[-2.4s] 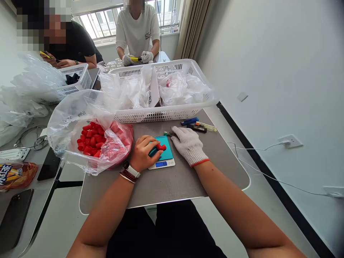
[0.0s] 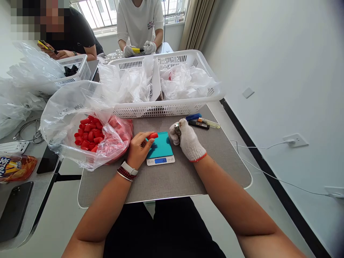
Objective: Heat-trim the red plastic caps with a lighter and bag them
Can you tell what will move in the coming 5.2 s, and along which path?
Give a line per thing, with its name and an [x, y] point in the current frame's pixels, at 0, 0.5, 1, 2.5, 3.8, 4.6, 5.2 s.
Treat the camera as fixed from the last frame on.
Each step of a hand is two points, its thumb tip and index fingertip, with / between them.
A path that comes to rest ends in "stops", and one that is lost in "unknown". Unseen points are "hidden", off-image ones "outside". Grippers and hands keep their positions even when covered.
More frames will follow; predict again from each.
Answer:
red plastic cap: [153, 135] [154, 137] [156, 138] [159, 140] [158, 139] [154, 136] [155, 137]
green lighter: [177, 129] [176, 132] [174, 133] [171, 136] [169, 137] stops
left hand: [154, 138]/[155, 134] [155, 139]/[156, 135] [157, 141]/[154, 139] [159, 142]/[157, 140] [159, 141]/[157, 140] [155, 139]/[152, 137] [156, 140]/[154, 138]
right hand: [180, 118]/[172, 132] [176, 121]/[172, 132] [175, 123]/[171, 132] [173, 125]/[171, 137] [170, 127]/[170, 140] stops

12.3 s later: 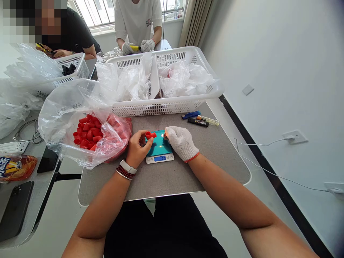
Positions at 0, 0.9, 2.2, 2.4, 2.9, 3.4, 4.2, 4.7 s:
green lighter: [166, 135] [167, 133] [166, 134] [165, 134] [166, 134] [167, 122] [164, 124] [164, 124]
right hand: [167, 127]/[167, 140] [169, 124]/[168, 137] [168, 125]/[168, 138] [166, 126]/[166, 139] [168, 125]/[167, 138] [168, 125]/[166, 119] [161, 133]/[159, 130] [157, 137]/[157, 137]

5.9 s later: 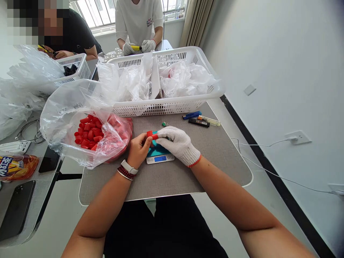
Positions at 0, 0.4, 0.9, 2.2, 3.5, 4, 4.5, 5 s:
left hand: [153, 136]/[153, 141] [156, 138]/[156, 137] [156, 138]/[154, 143] [154, 137]/[150, 147] [154, 137]/[151, 147] [155, 137]/[155, 137] [156, 138]/[154, 139] [154, 137]/[151, 144]

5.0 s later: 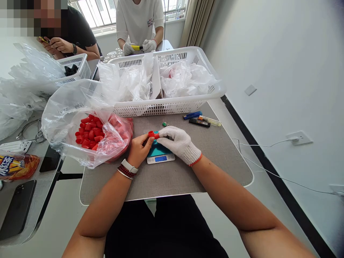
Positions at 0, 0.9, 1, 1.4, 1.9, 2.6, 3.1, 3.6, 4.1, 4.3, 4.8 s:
red plastic cap: [153, 135] [155, 136] [155, 139] [155, 136] [155, 137] [155, 140] [154, 143] [155, 140] stops
left hand: [155, 137]/[152, 144] [155, 138]/[154, 137] [154, 137]/[154, 143] [156, 138]/[155, 137] [156, 138]/[156, 141] [154, 137]/[153, 144] [153, 136]/[151, 147] [156, 138]/[154, 142] [158, 140]/[155, 140] [158, 139]/[155, 143] [159, 141]/[155, 140]

